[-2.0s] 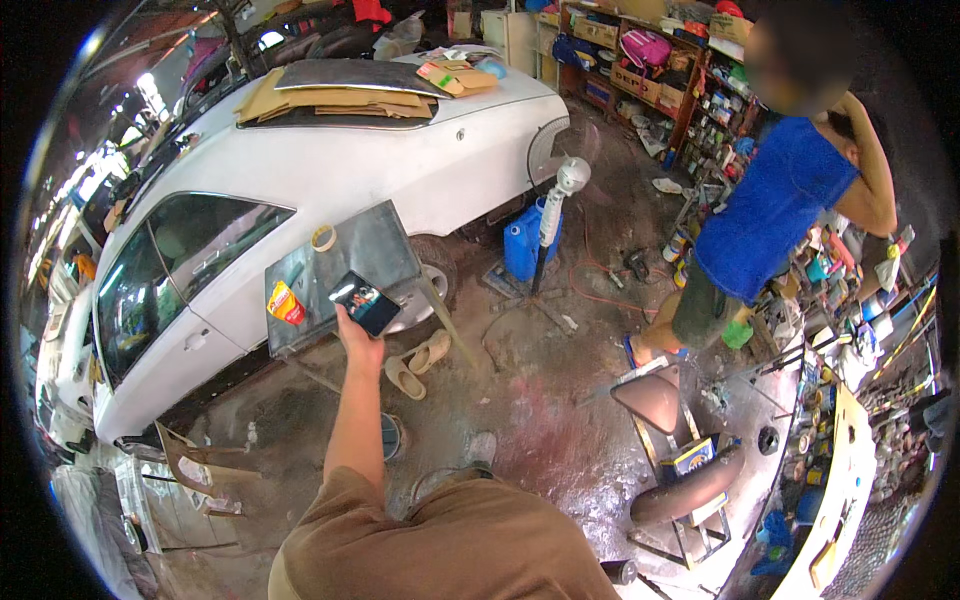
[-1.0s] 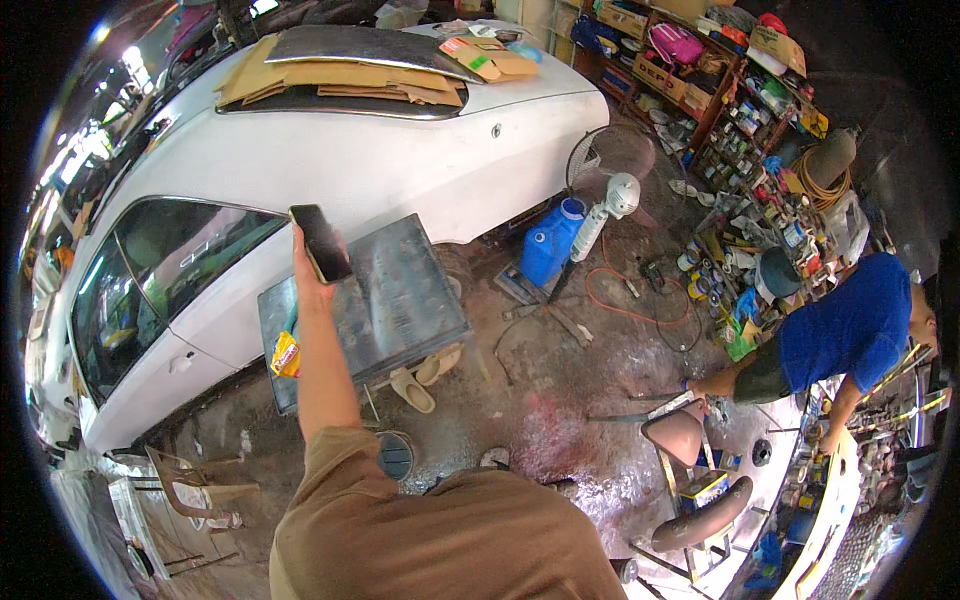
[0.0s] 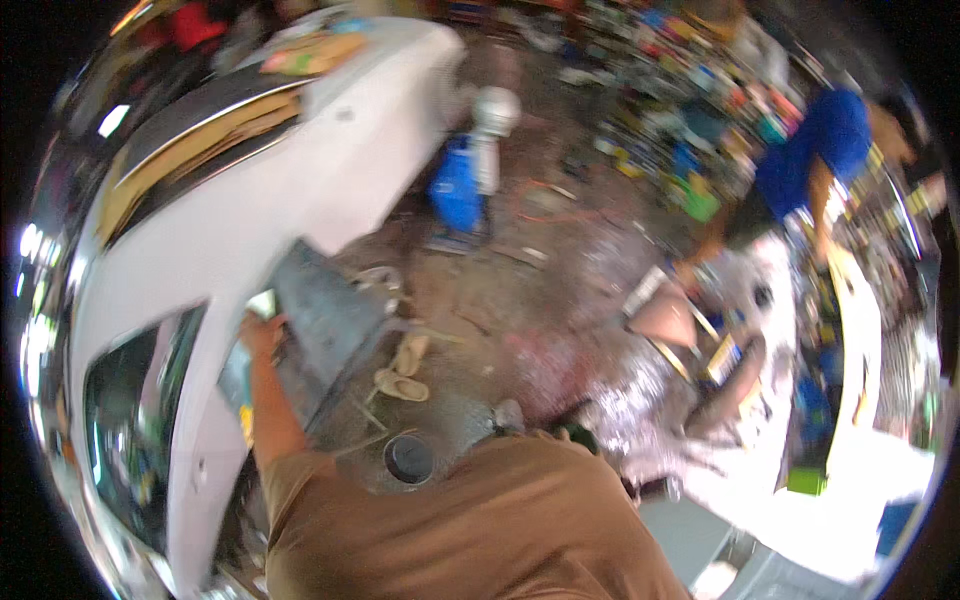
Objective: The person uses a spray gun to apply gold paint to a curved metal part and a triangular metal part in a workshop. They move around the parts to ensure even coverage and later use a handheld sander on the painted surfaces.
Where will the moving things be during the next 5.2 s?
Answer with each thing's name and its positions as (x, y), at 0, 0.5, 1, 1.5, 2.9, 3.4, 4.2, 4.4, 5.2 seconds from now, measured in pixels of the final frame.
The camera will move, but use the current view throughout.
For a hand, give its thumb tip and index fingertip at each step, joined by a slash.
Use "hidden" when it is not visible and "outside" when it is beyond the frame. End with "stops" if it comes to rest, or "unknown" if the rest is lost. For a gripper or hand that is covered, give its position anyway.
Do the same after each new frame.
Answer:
black smartphone: (264, 309) (272, 333) hidden hidden hidden hidden hidden hidden hidden
paint spray gun with cup and air hose: (648, 489) (652, 492) (701, 501) (708, 521) (698, 501) (709, 493) (758, 481) (744, 493) (769, 458)
left hand: (281, 317)/(246, 309) (318, 230)/(295, 215) (635, 527)/(631, 529) (652, 549)/(648, 553) (649, 531)/(646, 534) (664, 530)/(662, 533) (573, 436)/(566, 426) (585, 431)/(575, 419) (607, 415)/(594, 419)
right hand: (615, 474)/(621, 470) (637, 494)/(625, 497) (687, 501)/(676, 503) (694, 524)/(686, 525) (684, 505)/(685, 506) (695, 501)/(691, 501) (756, 480)/(741, 477) (741, 489)/(729, 489) (763, 461)/(751, 466)

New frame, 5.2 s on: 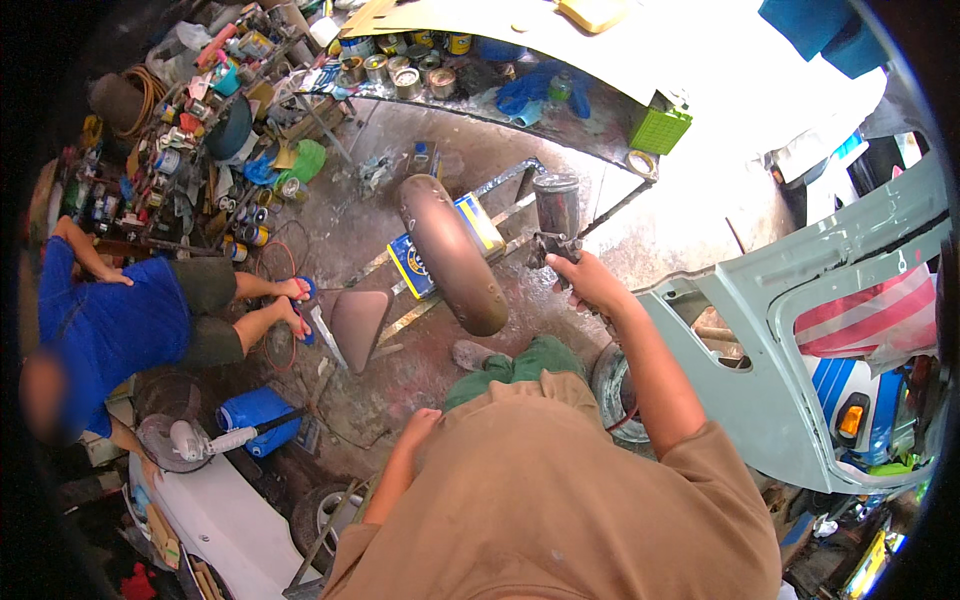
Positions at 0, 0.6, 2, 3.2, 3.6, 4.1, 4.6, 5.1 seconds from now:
paint spray gun with cup and air hose: (557, 237) (534, 158) (534, 176) (567, 204) (580, 188) (509, 137) (412, 164) (385, 177)
left hand: (440, 412)/(442, 422) (452, 423)/(456, 427) (432, 213)/(411, 198) (466, 199)/(455, 182) (517, 219)/(510, 223) (461, 356)/(467, 362) (437, 416)/(442, 414) (413, 438)/(416, 438)
right hand: (551, 259)/(557, 268) (519, 171)/(523, 186) (534, 196)/(535, 209) (567, 220)/(564, 232) (576, 212)/(576, 221) (509, 168)/(516, 173) (402, 198)/(424, 191) (375, 211)/(403, 199)

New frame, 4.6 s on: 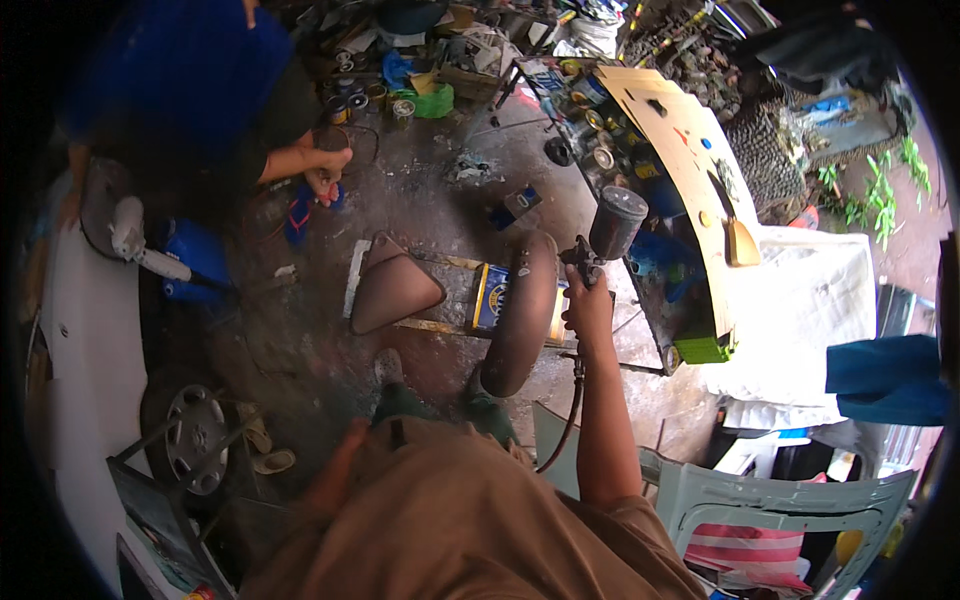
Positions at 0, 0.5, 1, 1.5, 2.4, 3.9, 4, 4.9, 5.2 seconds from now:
paint spray gun with cup and air hose: (595, 252) (567, 237) (511, 312) (439, 308) (457, 211) (431, 278) (429, 300) (452, 290) (439, 392)
left hand: (370, 411)/(372, 412) (333, 413)/(332, 413) (471, 404)/(481, 321) (427, 333)/(437, 336) (453, 211)/(447, 229) (417, 288)/(417, 288) (413, 310)/(418, 295) (435, 308)/(446, 284) (420, 386)/(439, 366)
right hand: (569, 268)/(577, 273) (535, 250)/(556, 261) (464, 353)/(491, 338) (451, 445)/(474, 421) (389, 507)/(396, 506) (397, 511)/(400, 508) (394, 513)/(398, 511) (385, 510)/(389, 508) (386, 510)/(390, 508)

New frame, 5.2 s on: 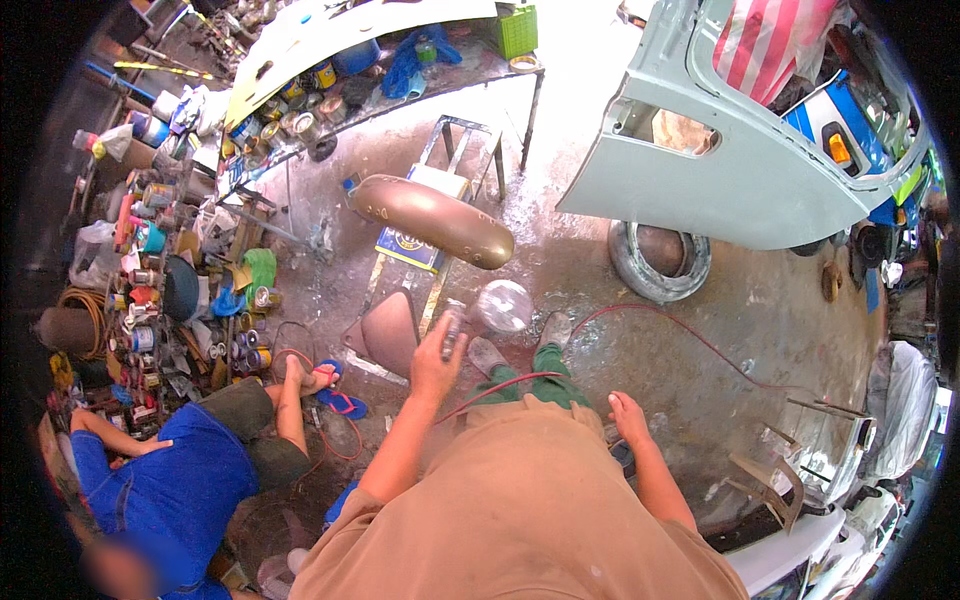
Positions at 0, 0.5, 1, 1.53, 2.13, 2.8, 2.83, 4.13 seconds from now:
paint spray gun with cup and air hose: (473, 319) (418, 248) (519, 283) (588, 269) (563, 260) (574, 245) (573, 243) (525, 200)
left hand: (461, 338)/(446, 314) (419, 276)/(398, 262) (508, 299)/(491, 274) (587, 294)/(547, 254) (490, 373)/(487, 370) (517, 369)/(507, 378) (517, 371)/(509, 380) (527, 369)/(529, 372)
right hand: (611, 398)/(613, 392) (614, 396)/(612, 395) (602, 392)/(604, 384) (543, 315)/(564, 272) (568, 290)/(572, 286) (594, 276)/(587, 261) (593, 270)/(587, 256) (547, 227)/(551, 220)

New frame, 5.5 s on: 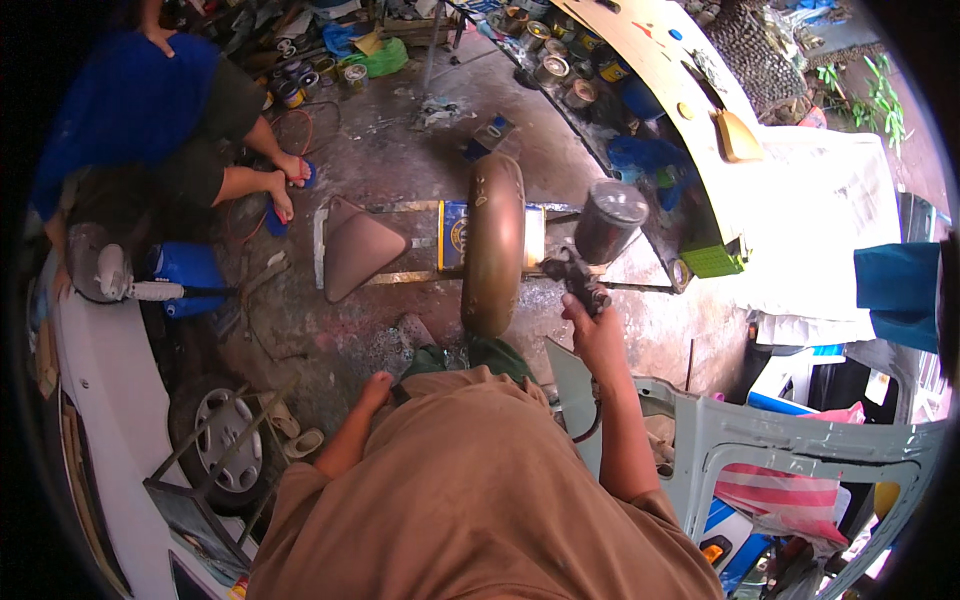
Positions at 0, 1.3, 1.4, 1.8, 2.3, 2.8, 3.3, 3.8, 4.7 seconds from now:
paint spray gun with cup and air hose: (586, 265) (596, 148) (587, 145) (594, 120) (550, 106) (547, 157) (595, 185) (575, 178) (589, 187)
left hand: (391, 375)/(393, 378) (420, 390)/(424, 393) (421, 393)/(426, 395) (426, 401)/(430, 402) (437, 415)/(441, 415) (445, 415)/(450, 415) (443, 409)/(453, 413) (487, 261)/(461, 233) (504, 194)/(477, 168)
right hand: (568, 299)/(574, 302) (593, 168)/(591, 177) (587, 166)/(584, 176) (588, 142)/(591, 152) (555, 134)/(561, 138) (563, 185)/(573, 194) (605, 234)/(599, 218) (577, 208)/(572, 205) (589, 208)/(583, 215)

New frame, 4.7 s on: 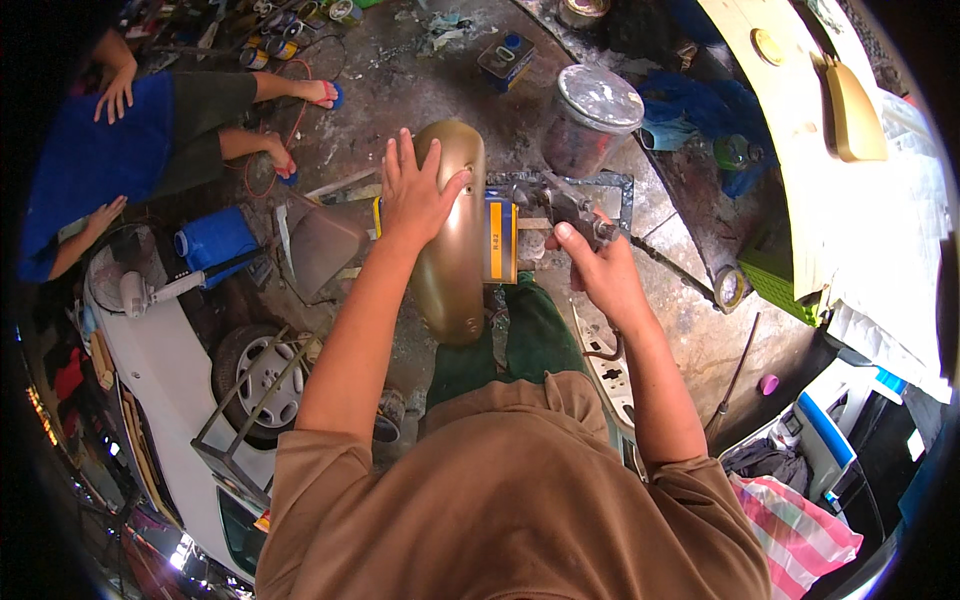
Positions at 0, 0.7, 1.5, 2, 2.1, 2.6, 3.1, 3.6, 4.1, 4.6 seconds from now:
paint spray gun with cup and air hose: (573, 180) (578, 187) (579, 198) (528, 167) (509, 160) (498, 146) (537, 164) (547, 164) (554, 169) (558, 160)
left hand: (465, 176)/(430, 140) (466, 180)/(422, 135) (509, 256)/(516, 245) (550, 286)/(558, 279) (539, 275)/(552, 266) (426, 197)/(423, 206) (460, 168)/(428, 137) (459, 175)/(429, 143) (465, 176)/(434, 141) (482, 175)/(443, 135)
right hand: (562, 224)/(562, 224) (564, 231)/(565, 227) (555, 245)/(559, 232) (513, 204)/(505, 217) (496, 196)/(501, 203) (487, 183)/(497, 175) (517, 201)/(523, 192) (531, 193)/(531, 207) (536, 198)/(537, 206) (537, 188)/(541, 188)

